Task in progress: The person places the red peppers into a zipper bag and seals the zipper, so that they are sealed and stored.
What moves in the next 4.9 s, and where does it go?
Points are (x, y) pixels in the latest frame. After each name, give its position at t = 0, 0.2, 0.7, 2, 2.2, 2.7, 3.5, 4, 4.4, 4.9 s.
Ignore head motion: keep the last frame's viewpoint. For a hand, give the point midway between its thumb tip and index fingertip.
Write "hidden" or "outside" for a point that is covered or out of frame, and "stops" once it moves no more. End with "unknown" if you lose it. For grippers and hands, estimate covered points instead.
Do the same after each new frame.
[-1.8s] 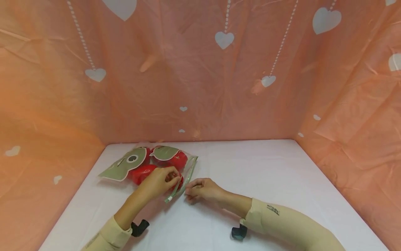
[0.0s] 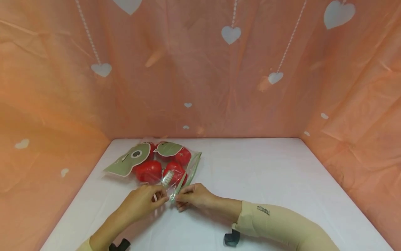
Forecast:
right hand: (173, 201) (173, 200) (172, 199) (175, 193) (177, 190) (182, 182) (185, 175) (188, 170) (189, 167) (191, 162)

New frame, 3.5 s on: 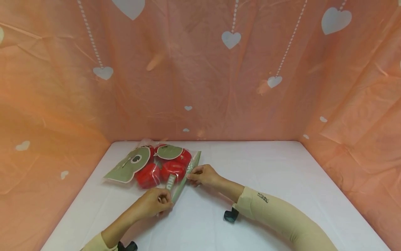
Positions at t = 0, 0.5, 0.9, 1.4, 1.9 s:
right hand: (185, 178) (188, 173) (189, 170) (191, 165) (193, 161)

